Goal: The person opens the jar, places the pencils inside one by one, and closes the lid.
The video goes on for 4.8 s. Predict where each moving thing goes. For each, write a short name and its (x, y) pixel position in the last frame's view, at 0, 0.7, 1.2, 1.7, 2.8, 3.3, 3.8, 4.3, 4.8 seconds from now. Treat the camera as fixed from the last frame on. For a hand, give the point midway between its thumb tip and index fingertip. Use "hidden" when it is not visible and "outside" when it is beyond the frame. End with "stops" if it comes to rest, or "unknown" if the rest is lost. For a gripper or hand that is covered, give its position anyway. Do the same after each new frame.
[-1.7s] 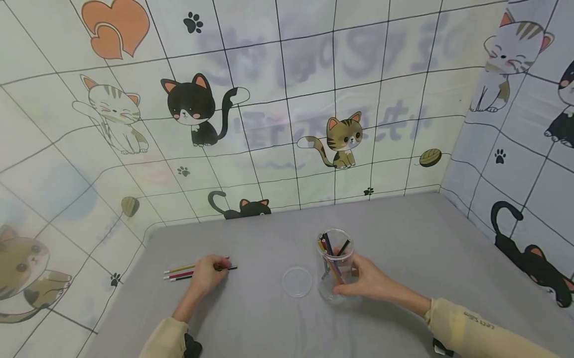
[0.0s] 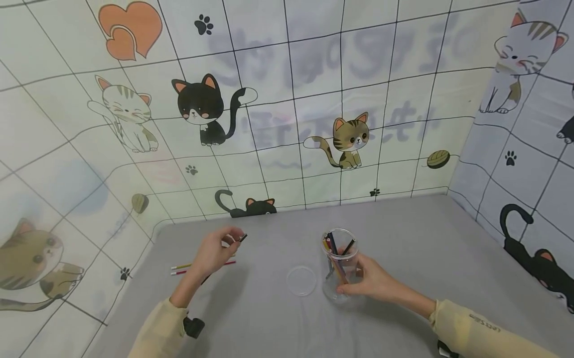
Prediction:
black pencil: (223, 261) (245, 255) (261, 245) (286, 229) (333, 205) (333, 208) (332, 208) (335, 211) (341, 236)
left hand: (244, 242) (261, 230) (272, 219) (291, 199) (339, 174) (343, 176) (341, 176) (346, 182) (354, 208)

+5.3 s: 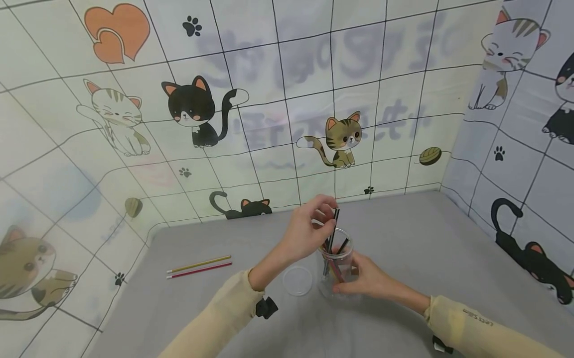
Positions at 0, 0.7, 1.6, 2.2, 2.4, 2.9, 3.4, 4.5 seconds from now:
black pencil: (331, 243) (337, 269) (337, 269) (337, 269) (337, 269) (337, 269) (337, 269) hidden
left hand: (340, 214) (335, 218) (298, 226) (268, 237) (256, 240) (241, 249) (229, 257) (225, 263)

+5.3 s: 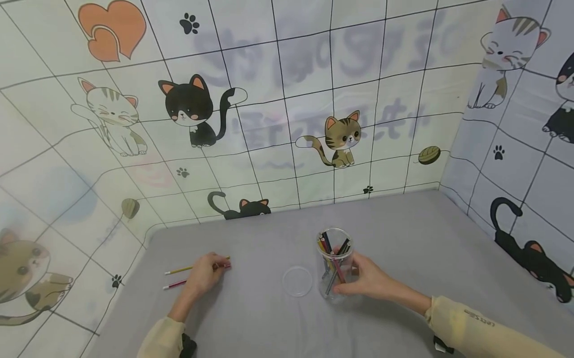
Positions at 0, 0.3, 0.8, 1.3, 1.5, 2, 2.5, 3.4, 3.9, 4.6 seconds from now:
red pencil: (196, 277) (193, 274) (208, 262) (229, 252) (234, 246) (242, 240) (255, 233) (284, 204) (300, 211) (318, 235)
left hand: (229, 268) (224, 256) (229, 245) (241, 225) (244, 220) (249, 214) (258, 206) (267, 181) (284, 189) (304, 219)

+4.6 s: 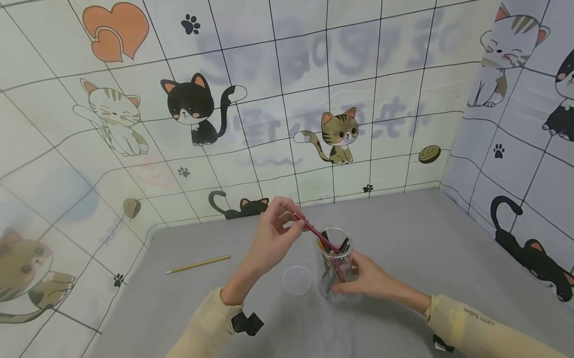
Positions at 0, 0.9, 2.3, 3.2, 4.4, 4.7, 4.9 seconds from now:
red pencil: (318, 234) (336, 262) stops
left hand: (304, 218) (294, 230) (236, 240) (217, 242) (219, 249) stops

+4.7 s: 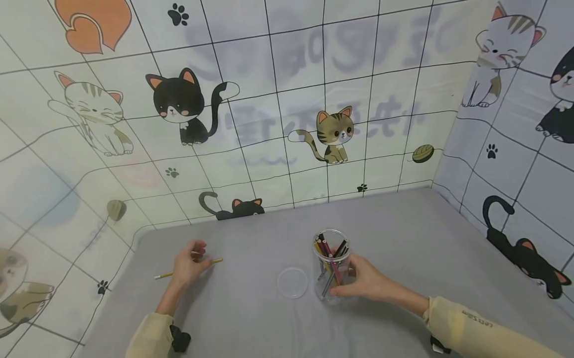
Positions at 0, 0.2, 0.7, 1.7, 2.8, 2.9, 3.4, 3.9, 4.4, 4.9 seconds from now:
yellow pencil: (188, 268) (188, 268) (188, 269) (195, 266) (223, 256) (227, 255) (249, 248) (263, 236) (280, 218) (298, 216)
left hand: (211, 254) (211, 256) (212, 259) (217, 250) (242, 236) (245, 235) (259, 230) (268, 220) (275, 205) (285, 207)

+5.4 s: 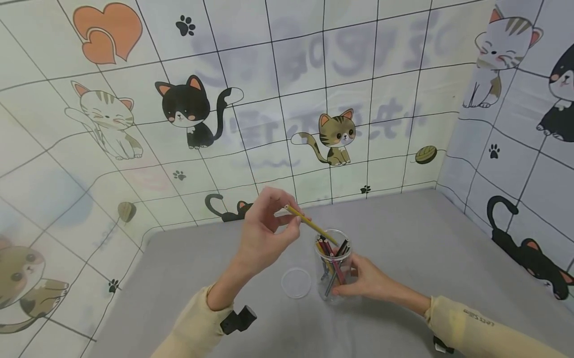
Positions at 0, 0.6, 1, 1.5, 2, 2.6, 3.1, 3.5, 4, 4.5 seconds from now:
yellow pencil: (312, 225) (324, 239) (326, 247) (329, 249) (332, 263) stops
left hand: (299, 215) (314, 230) (318, 239) (321, 238) (308, 237) (298, 246) (295, 261) (297, 271) (298, 280) (299, 282)

